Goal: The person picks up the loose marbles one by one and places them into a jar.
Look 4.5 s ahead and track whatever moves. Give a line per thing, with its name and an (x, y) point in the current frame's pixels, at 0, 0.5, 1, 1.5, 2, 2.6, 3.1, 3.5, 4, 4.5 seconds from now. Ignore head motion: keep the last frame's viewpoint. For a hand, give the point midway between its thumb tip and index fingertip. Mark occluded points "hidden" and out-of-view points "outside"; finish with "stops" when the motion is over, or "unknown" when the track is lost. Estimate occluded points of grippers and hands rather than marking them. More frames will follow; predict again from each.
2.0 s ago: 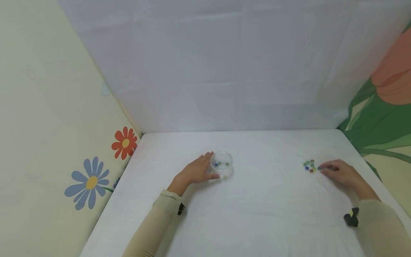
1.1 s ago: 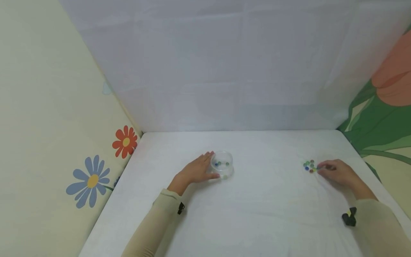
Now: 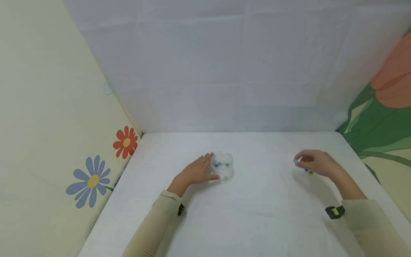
pale blue glass marble: (296, 161) (283, 159) (271, 158) (258, 158) (245, 158) (230, 157) (225, 158) hidden hidden hidden
right hand: (288, 163) (275, 160) (263, 159) (250, 158) (237, 158) (223, 158) (219, 158) (223, 158) (236, 159) (255, 160)

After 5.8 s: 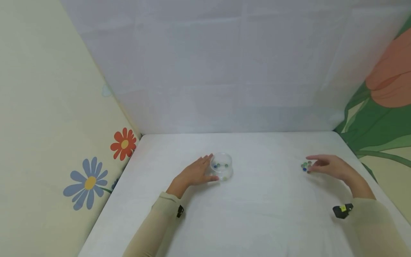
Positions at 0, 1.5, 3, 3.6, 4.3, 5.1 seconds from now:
pale yellow-green glass marble: hidden (312, 169) (307, 168) (308, 168) (302, 162) (291, 159)
right hand: (300, 163) (305, 169) (300, 167) (302, 167) (295, 163) (283, 159)

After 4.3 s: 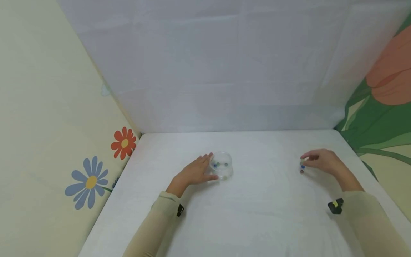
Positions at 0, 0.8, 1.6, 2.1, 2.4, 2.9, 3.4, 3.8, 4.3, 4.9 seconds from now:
pale yellow-green glass marble: (301, 161) (290, 157) (269, 155) (256, 155) (248, 155) (235, 156) (229, 157) (226, 157) hidden hidden
right hand: (294, 161) (282, 157) (263, 156) (250, 156) (241, 156) (228, 156) (222, 157) (219, 157) (222, 157) (233, 157)

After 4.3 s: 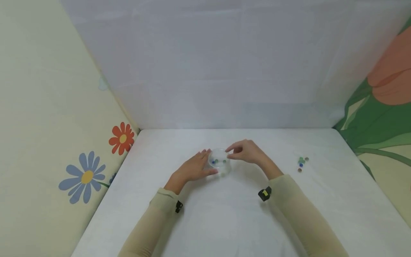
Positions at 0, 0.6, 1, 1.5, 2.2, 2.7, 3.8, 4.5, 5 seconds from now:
right hand: (220, 154) (231, 154) (244, 156) (263, 160) (283, 166) (290, 169) (292, 171) (292, 172) (288, 170)

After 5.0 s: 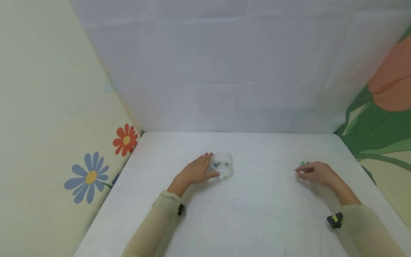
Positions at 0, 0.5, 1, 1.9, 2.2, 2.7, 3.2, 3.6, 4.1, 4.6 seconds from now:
red glass marble: (298, 173) (290, 168) (281, 163) (258, 157) (250, 156) (242, 155) (235, 155) (229, 157) (219, 165) (219, 165)
right hand: (290, 174) (282, 169) (273, 164) (250, 158) (243, 156) (235, 156) (227, 156) (221, 157) stops

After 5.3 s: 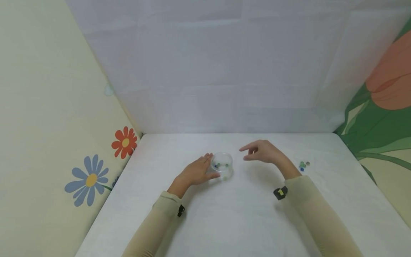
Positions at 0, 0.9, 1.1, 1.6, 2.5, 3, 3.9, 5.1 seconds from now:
right hand: (235, 155) (263, 152) (270, 153) (284, 155) (303, 160) stops

